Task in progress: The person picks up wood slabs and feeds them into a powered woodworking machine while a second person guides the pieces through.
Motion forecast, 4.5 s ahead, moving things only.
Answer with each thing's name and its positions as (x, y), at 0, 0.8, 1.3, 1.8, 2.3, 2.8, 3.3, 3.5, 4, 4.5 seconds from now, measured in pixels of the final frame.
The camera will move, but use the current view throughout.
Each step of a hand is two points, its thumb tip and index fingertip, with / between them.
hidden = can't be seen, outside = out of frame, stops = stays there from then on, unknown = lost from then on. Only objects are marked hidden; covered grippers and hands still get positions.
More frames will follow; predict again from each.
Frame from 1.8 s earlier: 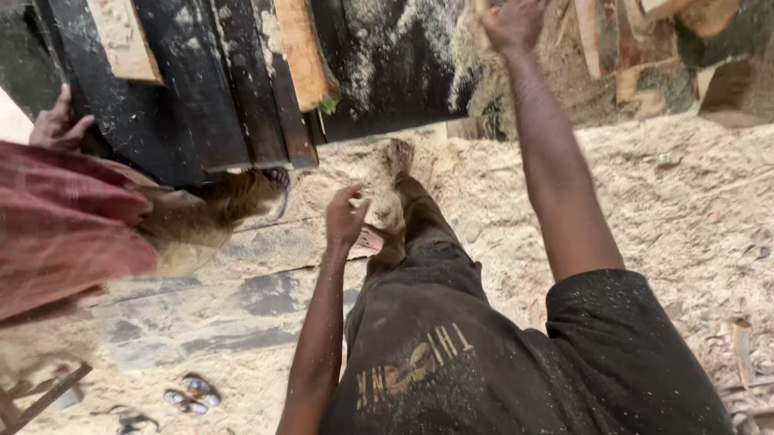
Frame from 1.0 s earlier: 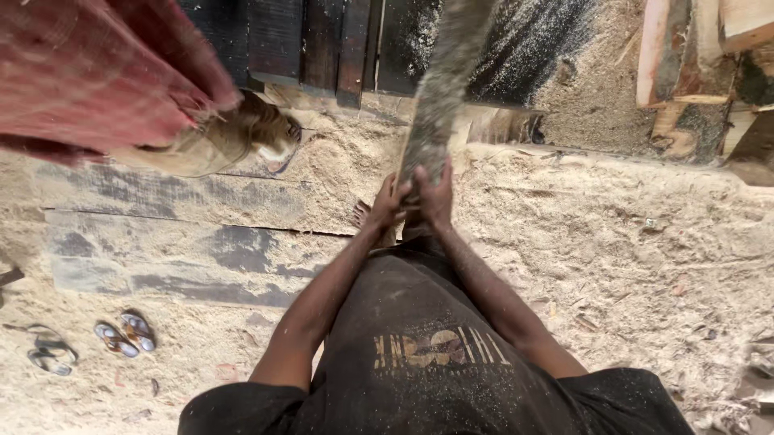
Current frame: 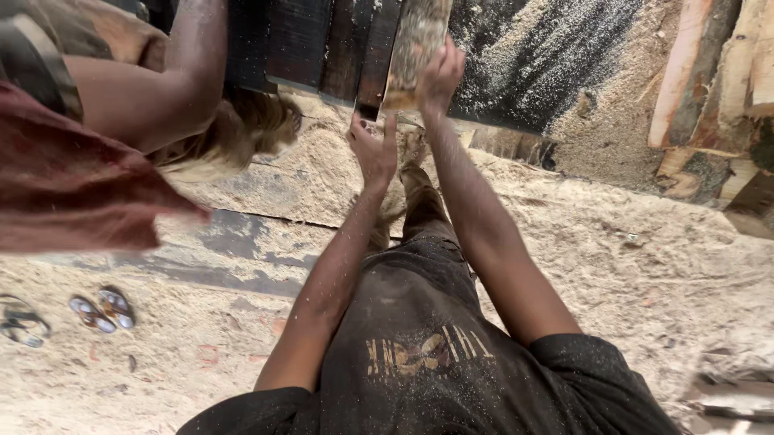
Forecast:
bark-covered wood slab: (417, 51) (428, 10) (403, 9) stops
rounded dark bark offcut: hidden outside outside (219, 45) (217, 105) (316, 167) (451, 142) (426, 138) (359, 216) hidden
thin pale plank: hidden hidden hidden hidden hidden hidden outside (355, 74) (375, 199) hidden
left hand: (390, 114)/(364, 114) (391, 32)/(386, 32) (386, 174)/(375, 172) unknown
right hand: (443, 49)/(447, 39) (440, 38)/(444, 38) (439, 181)/(447, 162) (466, 235)/(471, 225) (402, 209)/(403, 192) (293, 197)/(293, 168) (419, 163)/(423, 151) (415, 125)/(408, 122) (390, 198)/(386, 183) (562, 330)/(573, 329)

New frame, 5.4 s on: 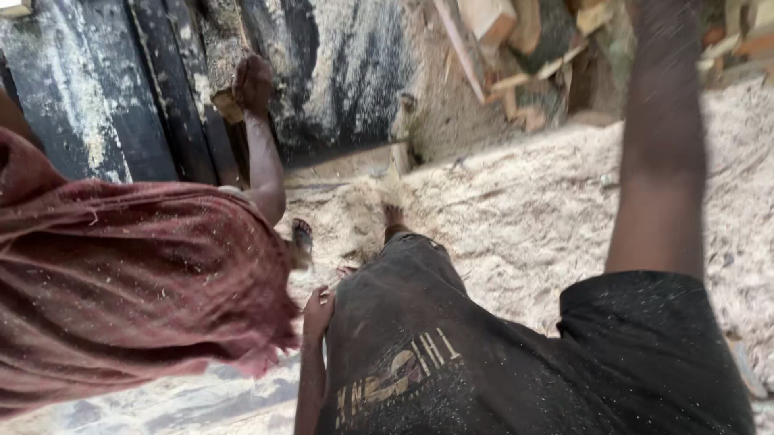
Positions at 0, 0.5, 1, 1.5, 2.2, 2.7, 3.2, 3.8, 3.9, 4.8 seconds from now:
thick orange wood slab: hidden (498, 5) outside (454, 132) (325, 158) (309, 156) (292, 130) (280, 133) (276, 135) (264, 90)
left hand: (337, 289)/(327, 284) (346, 286)/(329, 286) (404, 198)/(402, 185) (440, 216)/(421, 169) (312, 224)/(307, 205) (294, 222)/(292, 219) (268, 166)/(264, 181) (284, 195)/(258, 186) (279, 194)/(258, 180) (255, 121)/(247, 113)

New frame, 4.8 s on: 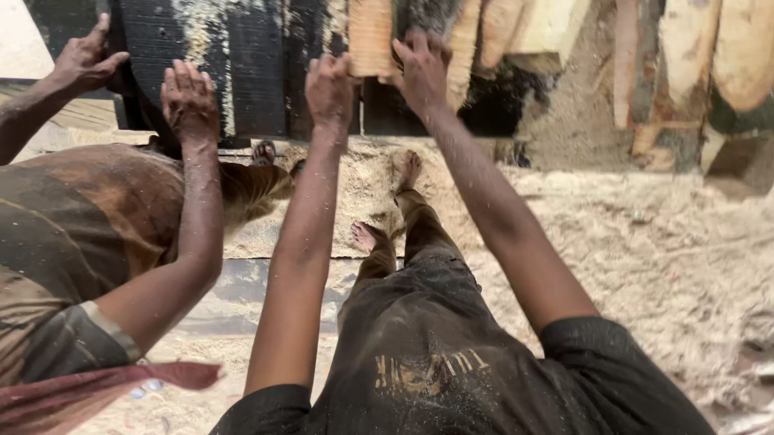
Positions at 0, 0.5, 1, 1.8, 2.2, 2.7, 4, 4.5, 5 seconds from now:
thin wood offcut strip: (417, 22) (469, 92) (563, 246) hidden hidden hidden hidden hidden hidden
knotty tan wood slab: (499, 30) hidden hidden (513, 41) (493, 128) (461, 197) (373, 146) (379, 102) (372, 104)
left hand: (350, 69)/(344, 59) (386, 233)/(385, 216) (384, 261)/(380, 245) (405, 246)/(397, 230) (423, 219)/(419, 210) (448, 247)/(431, 224) (369, 211)/(369, 206) (374, 174)/(349, 172) (389, 181)/(354, 164)
right hand: (384, 73)/(406, 31) (444, 144)/(480, 117) (551, 258)/(560, 244) (471, 57)/(522, 36) (473, 194)/(483, 170) (466, 230)/(470, 208) (353, 171)/(394, 138) (361, 128)/(397, 103) (347, 131)/(400, 95)

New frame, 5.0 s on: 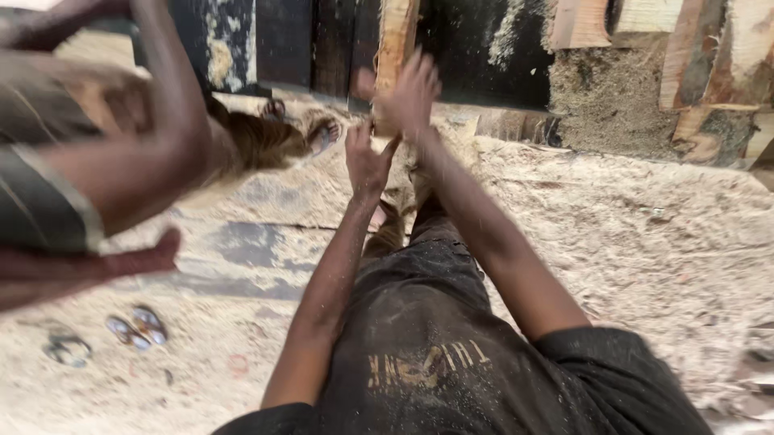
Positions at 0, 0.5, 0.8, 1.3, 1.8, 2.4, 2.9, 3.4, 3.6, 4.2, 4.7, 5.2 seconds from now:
knotty tan wood slab: (394, 51) (406, 34) (422, 11) (411, 21) hidden hidden hidden hidden hidden hidden hidden hidden
orange slab with flared end: (583, 24) (583, 24) (583, 24) (597, 44) (505, 130) (353, 56) (368, 33) (367, 34) (374, 23) (369, 7) (369, 7) hidden
narrow pale wood slab: hidden hidden hidden hidden hidden hidden hidden hidden (560, 13) (558, 12) (501, 73) (413, 142)
left hand: (402, 138)/(368, 119) (397, 115)/(381, 109) (404, 62)/(394, 61) (428, 167)/(426, 153) (459, 208)/(442, 176) (354, 130)/(347, 132) (368, 122)/(357, 128) (355, 110)/(349, 105) (354, 87)/(349, 85) (380, 168)/(379, 161) (432, 189)/(428, 167) (404, 233)/(377, 209)
right hand: (363, 84)/(422, 52) (379, 82)/(414, 79) (391, 38)/(427, 40) (549, 42)/(594, 9) (444, 155)/(501, 139) (343, 86)/(388, 55) (353, 25)/outside (348, 88)/(390, 68) (355, 66)/(395, 49) (515, 10)/outside (466, 131)/(495, 108) (385, 184)/(420, 161)

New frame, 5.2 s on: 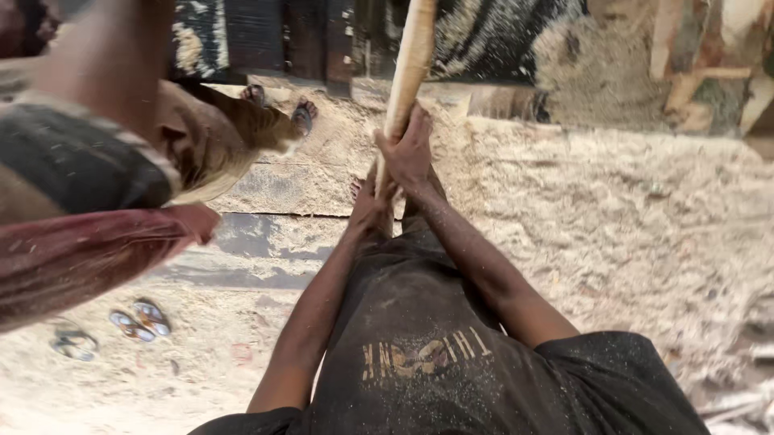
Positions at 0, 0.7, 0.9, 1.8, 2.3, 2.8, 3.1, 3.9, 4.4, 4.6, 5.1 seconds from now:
narrow pale wood slab: (406, 85) (348, 14) (355, 3) outside outside outside outside hidden hidden hidden hidden
narrow orange slab with bark edge: hidden hidden hidden hidden hidden hidden (454, 26) (354, 54) (348, 12) (349, 6) (357, 14)
left hand: (402, 186)/(374, 168) (366, 112)/(341, 106) (375, 90)/(342, 87) (368, 95)/(357, 86) (373, 29)/(363, 25) (396, 120)/(391, 106) (424, 109)/(401, 103) (343, 155)/(348, 157) (340, 92)/(354, 105) (343, 86)/(362, 116) (353, 95)/(341, 86)
right hand: (381, 132)/(415, 110) (342, 33)/(368, 8) (352, 12)/outside (354, 63)/(378, 46) outside unknown

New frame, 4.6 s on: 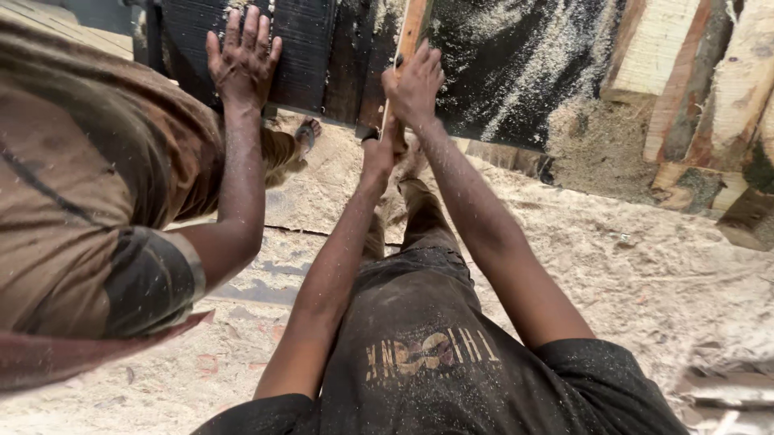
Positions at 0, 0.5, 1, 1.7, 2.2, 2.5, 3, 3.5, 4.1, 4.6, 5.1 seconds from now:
narrow orange slab with bark edge: (409, 46) (417, 57) (425, 39) (450, 44) (450, 44) hidden hidden hidden hidden hidden hidden
wide pale yellow slab: (653, 48) (653, 48) (653, 48) (668, 131) (495, 197) (469, 213) (422, 136) (427, 97) (443, 87) (453, 68) (473, 6)
left hand: (391, 122)/(398, 151) (399, 134)/(389, 123) (400, 89)/(393, 94) (411, 205)/(408, 192) (425, 214)/(434, 218) (433, 254)/(420, 236) (396, 178)/(383, 174) (406, 130)/(397, 155) (411, 156)/(408, 134) (426, 124)/(425, 103) (421, 205)/(417, 195)
right hand: (392, 72)/(428, 40) (386, 103)/(418, 95) (399, 72)/(419, 74) (612, 114)/(671, 96) (500, 243)/(506, 221) (450, 238)/(472, 215) (421, 155)/(444, 140) (437, 103)/(451, 92) (460, 105)/(464, 92) (479, 73)/(476, 64) (492, 168)/(495, 154)

